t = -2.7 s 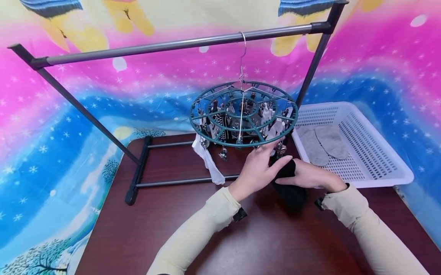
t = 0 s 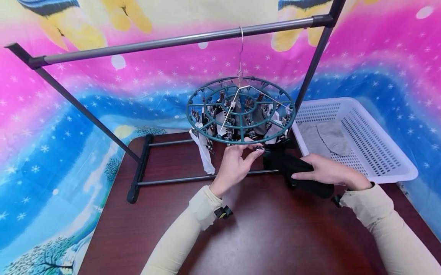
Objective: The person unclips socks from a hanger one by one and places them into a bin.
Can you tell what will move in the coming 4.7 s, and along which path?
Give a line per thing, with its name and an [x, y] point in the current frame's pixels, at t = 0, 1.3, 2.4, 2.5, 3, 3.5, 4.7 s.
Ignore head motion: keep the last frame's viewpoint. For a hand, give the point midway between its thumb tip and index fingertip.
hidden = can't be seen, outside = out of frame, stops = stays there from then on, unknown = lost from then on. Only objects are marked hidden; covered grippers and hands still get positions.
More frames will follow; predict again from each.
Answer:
black sock: [298, 171] [337, 151] [320, 131] [320, 131] [317, 130] [315, 125] [313, 130]
left hand: [265, 149] [262, 147] [262, 145] [262, 145] [260, 144] [260, 145] [256, 145]
right hand: [297, 179] [328, 141] [314, 123] [314, 123] [315, 124] [324, 120] [325, 131]

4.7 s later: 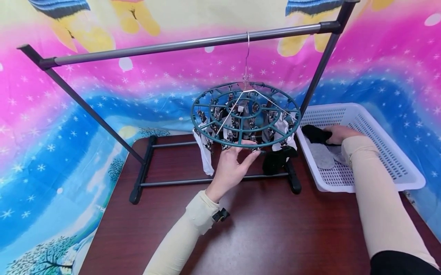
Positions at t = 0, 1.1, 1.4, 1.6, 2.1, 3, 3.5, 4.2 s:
left hand: [261, 149] [248, 148] [238, 147] [231, 147] [221, 145] [214, 143] stops
right hand: [330, 135] [326, 124] [309, 146] [294, 163] [259, 172] [260, 170] [268, 172] [252, 175]

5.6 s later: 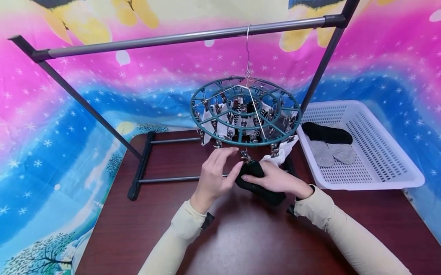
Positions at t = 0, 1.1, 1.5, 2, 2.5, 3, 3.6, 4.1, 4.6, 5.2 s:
black sock: [259, 186] [257, 180] [255, 176] [260, 180] [261, 180] [265, 183] [274, 188] [294, 183] [324, 165] [344, 145]
right hand: [245, 177] [256, 185] [260, 183] [260, 182] [260, 182] [263, 183] [272, 188] [287, 180] [311, 159] [334, 132]

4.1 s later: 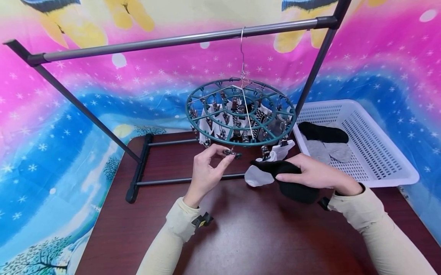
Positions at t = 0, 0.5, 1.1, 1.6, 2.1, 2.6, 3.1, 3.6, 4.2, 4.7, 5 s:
black sock: [291, 182] [319, 164] [338, 144] [328, 146] [327, 150] [325, 151] [327, 147] stops
right hand: [284, 180] [307, 158] [330, 132] [323, 137] [321, 145] [321, 142] [330, 140] [337, 142] [341, 142] [342, 145] [343, 146]

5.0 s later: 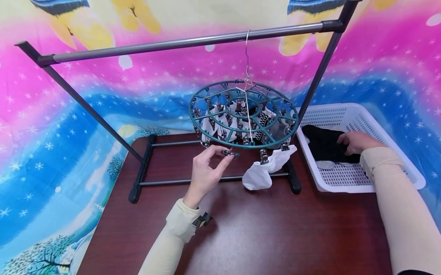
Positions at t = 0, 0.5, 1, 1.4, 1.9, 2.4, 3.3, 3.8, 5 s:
white sock: [257, 176] [257, 176] [257, 176] [257, 176] [257, 176] [233, 176] [234, 181] [237, 182] [242, 181]
left hand: [233, 155] [231, 153] [227, 151] [218, 148] [209, 145] [208, 143] [232, 156] [247, 159] [248, 158]
right hand: [347, 149] [346, 149] [337, 129] [305, 154] [261, 174] [236, 173] [236, 179] [235, 176] [240, 176]

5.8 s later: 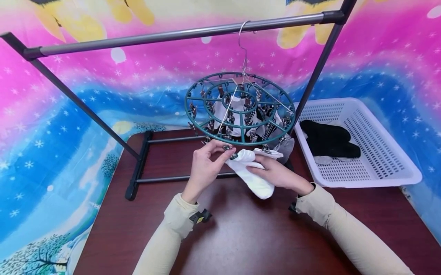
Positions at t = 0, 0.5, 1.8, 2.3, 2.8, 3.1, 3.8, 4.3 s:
white sock: [252, 174] [252, 175] [276, 177] [310, 144] [337, 116] [331, 111] [314, 125] [310, 133]
right hand: [247, 164] [247, 170] [275, 175] [309, 138] [340, 109] [334, 106] [317, 118] [313, 125]

